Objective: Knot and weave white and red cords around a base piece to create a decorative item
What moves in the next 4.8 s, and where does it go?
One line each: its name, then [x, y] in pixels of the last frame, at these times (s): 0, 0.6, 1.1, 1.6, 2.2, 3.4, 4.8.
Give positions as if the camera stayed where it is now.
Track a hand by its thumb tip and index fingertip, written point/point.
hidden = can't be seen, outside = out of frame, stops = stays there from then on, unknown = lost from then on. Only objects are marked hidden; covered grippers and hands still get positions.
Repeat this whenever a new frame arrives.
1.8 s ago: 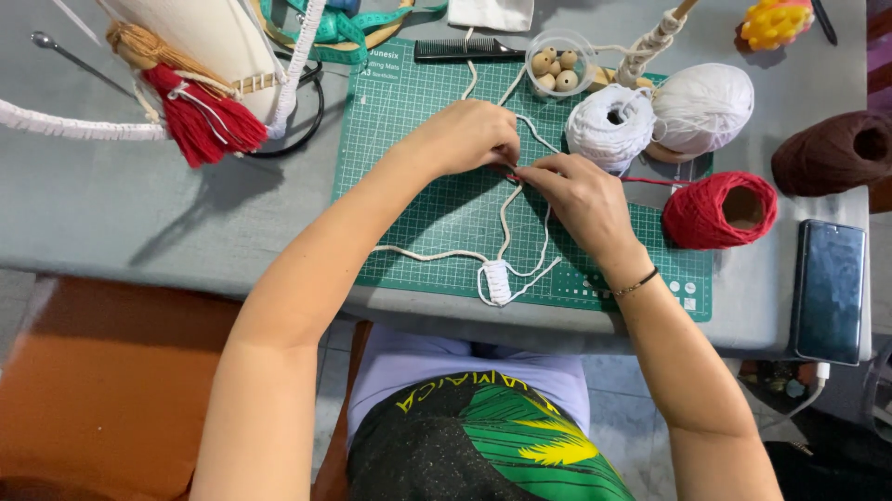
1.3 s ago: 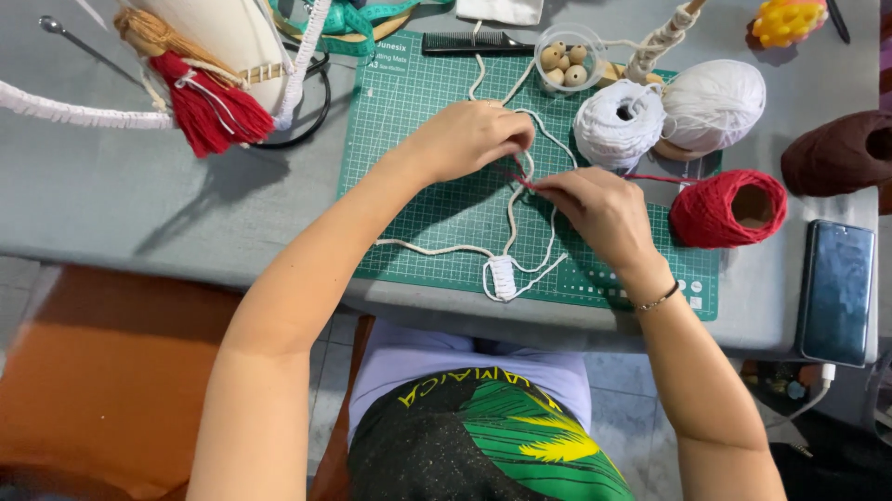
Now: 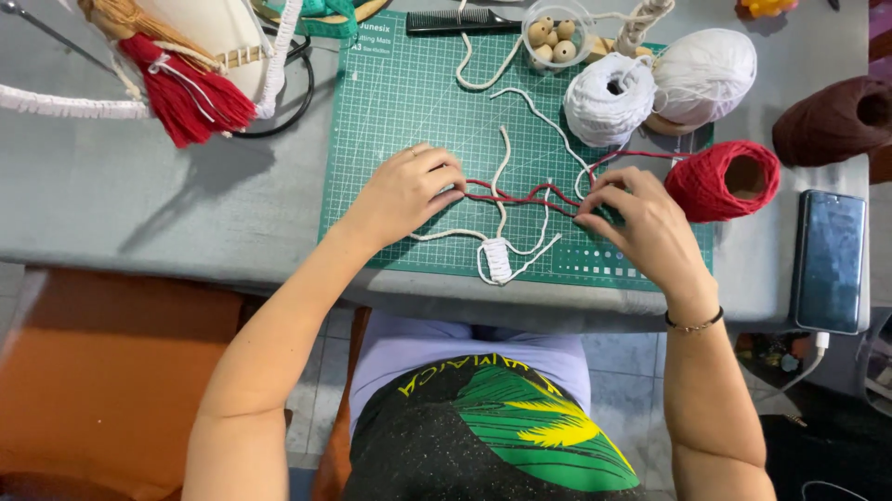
white macrame cord piece: [496, 256] [496, 256] [496, 256] [498, 254] [496, 255] [497, 249] [500, 237]
red cord: [519, 198] [489, 196] [498, 200] [506, 208] [499, 207] [521, 202] [516, 192]
left hand: [461, 192]/[455, 190] [460, 187]/[458, 175] [478, 204]/[472, 199] [511, 181]/[491, 178] [510, 171]/[503, 176] [502, 203]/[493, 194] [514, 191]/[513, 166]
right hand: [581, 217]/[586, 210] [512, 206]/[516, 189] [518, 202]/[528, 197] [519, 207]/[520, 198] [506, 201]/[506, 188] [513, 169]/[513, 159] [523, 206]/[520, 194]

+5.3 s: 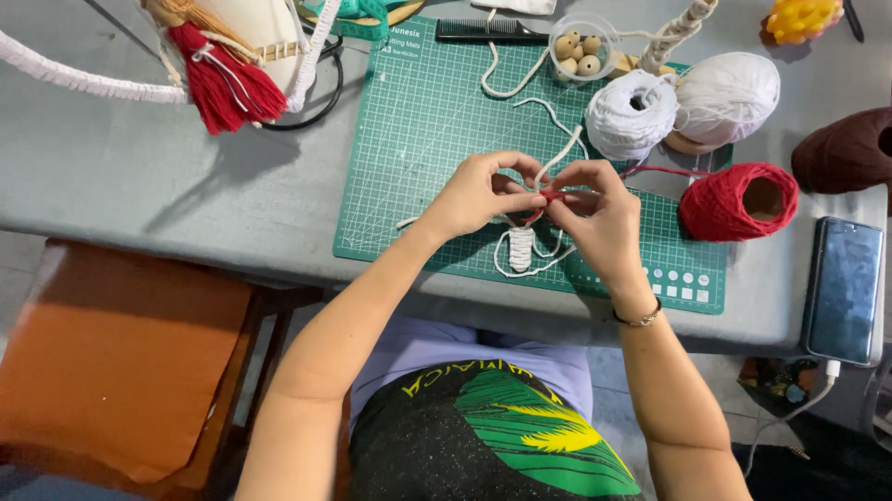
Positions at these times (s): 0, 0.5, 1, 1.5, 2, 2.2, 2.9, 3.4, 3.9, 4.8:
red cord: [548, 198] [547, 200] [552, 193] [526, 189] [527, 191] [527, 190] [519, 197] [510, 198] [508, 199] [514, 193]
left hand: [545, 203]/[544, 176] [543, 215]/[549, 184] [536, 202]/[530, 198] [500, 168]/[477, 195] [476, 183]/[457, 191] [468, 194]/[455, 188] [504, 197]/[495, 191] [503, 191]/[488, 193] [489, 190]/[473, 192] [503, 186]/[488, 184]
right hand: [544, 199]/[560, 175] [536, 210]/[555, 177] [540, 199]/[566, 181] [536, 193]/[557, 172] [579, 200]/[578, 189] [590, 199]/[594, 187] [538, 192]/[533, 180] [544, 197]/[512, 187] [557, 189]/[522, 180] [532, 190]/[532, 185]

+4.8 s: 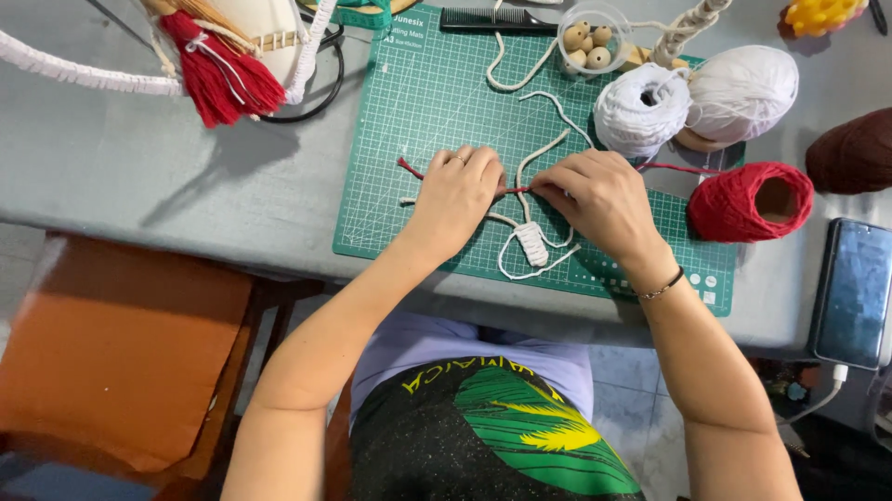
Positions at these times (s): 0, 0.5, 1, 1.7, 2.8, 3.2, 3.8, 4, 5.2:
white macrame cord piece: [531, 242] [531, 242] [530, 237] [537, 235] [544, 227] [544, 224] [544, 223] [543, 222] [537, 226]
red cord: [519, 189] [527, 187] [540, 187] [550, 189] [553, 177] [555, 177] [554, 178] [552, 180] [547, 181]
left hand: [507, 182]/[492, 179] [512, 183]/[503, 181] [537, 192]/[536, 189] [542, 185]/[544, 178] [546, 191]/[544, 194] [529, 187]/[537, 189] [544, 194]/[529, 175] [541, 199]/[528, 188] [546, 190]/[541, 179]
right hand: [537, 186]/[537, 181] [541, 190]/[543, 183] [549, 196]/[551, 187] [539, 211]/[544, 194] [536, 189]/[556, 180] [540, 186]/[557, 177] [543, 191]/[555, 177] [540, 192]/[553, 179] [535, 196]/[550, 174]

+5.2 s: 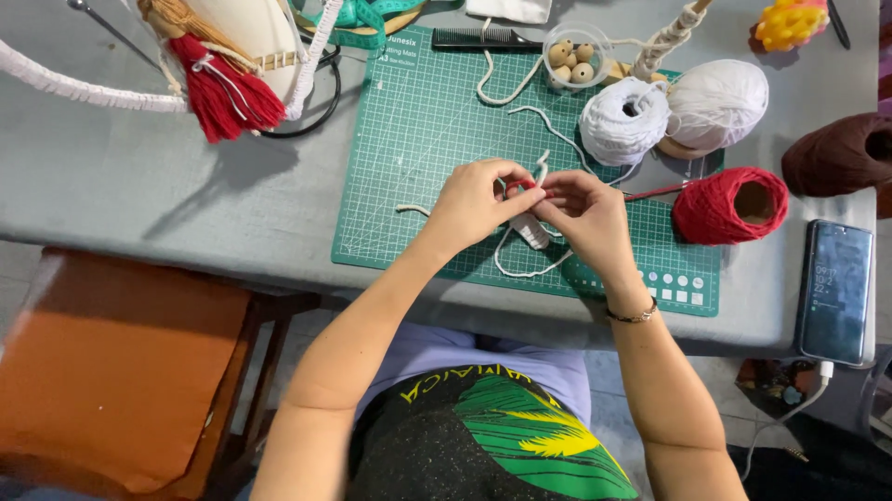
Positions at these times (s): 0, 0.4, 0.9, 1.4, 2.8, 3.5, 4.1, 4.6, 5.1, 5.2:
white macrame cord piece: [530, 231] [532, 228] [529, 225] [527, 226] [521, 215] [522, 219] stops
red cord: [538, 188] [527, 184] [526, 183] [532, 184] [530, 176] [549, 193] [566, 267] [527, 176] stops
red yarn spool: [730, 206] [730, 206] [730, 206] [730, 206] [730, 206] [735, 204] [709, 213] stops
left hand: [537, 196]/[532, 187] [535, 186]/[535, 186] [540, 187]/[538, 184] [535, 191]/[535, 185] [513, 174]/[504, 180] [509, 169]/[506, 179] [509, 170]/[506, 180] [510, 180]/[509, 172] stops
right hand: [527, 202]/[540, 182] [537, 193]/[537, 188] [536, 193]/[540, 182] [542, 194]/[542, 192] [557, 171]/[553, 169] [596, 229]/[623, 199] [659, 350]/[641, 321] [547, 173]/[540, 150] [544, 174]/[550, 170] [541, 168]/[527, 152]

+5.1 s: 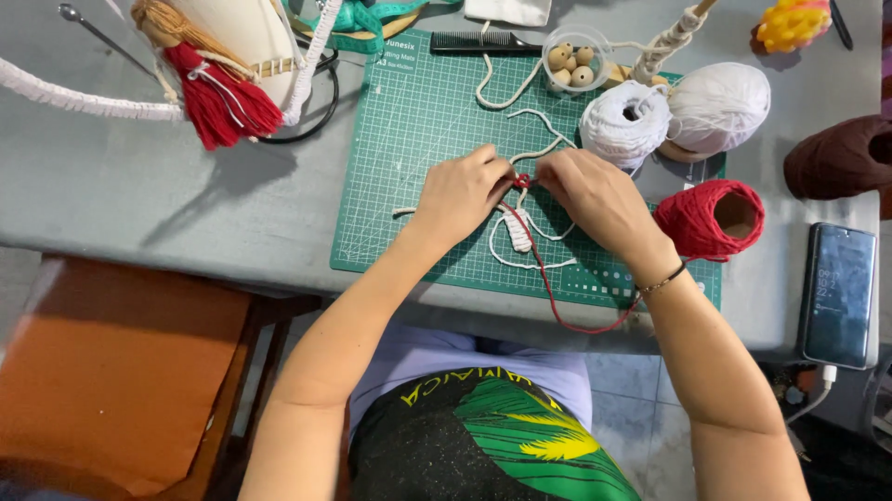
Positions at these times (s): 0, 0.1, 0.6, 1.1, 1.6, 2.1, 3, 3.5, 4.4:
left hand: [509, 182]/[506, 178] [507, 181]/[504, 177] [493, 189]/[485, 194] [509, 187]/[508, 178] [504, 178]/[499, 177] [523, 187]/[520, 170] [531, 207]/[538, 171] [518, 184]/[520, 184] [531, 186]/[526, 189]
right hand: [543, 179]/[548, 176] [540, 174]/[526, 158] [559, 184]/[518, 173] [529, 190]/[519, 173] [529, 195]/[520, 181] [535, 198]/[536, 186] [537, 199]/[528, 188] [540, 200]/[537, 187] [537, 203]/[542, 187]

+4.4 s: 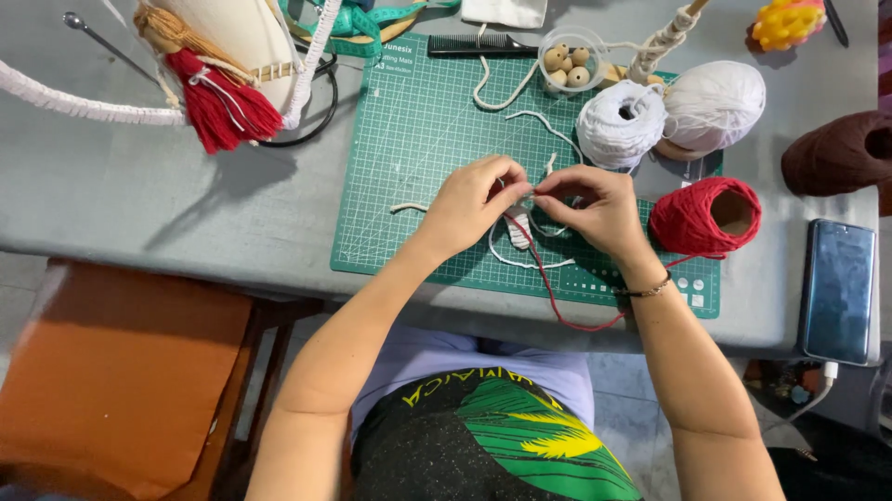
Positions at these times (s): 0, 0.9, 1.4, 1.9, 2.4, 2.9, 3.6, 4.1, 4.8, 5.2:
white macrame cord piece: [519, 228] [515, 230] [511, 229] [513, 230] [511, 232] [513, 233] [509, 219] [509, 209] [518, 230] [518, 229]
left hand: [528, 185]/[524, 188] [538, 187]/[538, 177] [530, 185]/[528, 178] [516, 189]/[518, 165] [514, 192]/[512, 193] [504, 179]/[507, 188] [522, 179]/[526, 183] [525, 176]/[526, 180] [534, 193]/[535, 183] [532, 197]/[533, 186]
right hand: [535, 202]/[540, 186] [538, 193]/[551, 175] [539, 193]/[545, 179] [535, 184]/[528, 161] [524, 199]/[525, 181] [527, 197]/[535, 169] [488, 224]/[488, 205] [476, 238]/[474, 220] [537, 189]/[541, 187] [575, 177]/[565, 175]

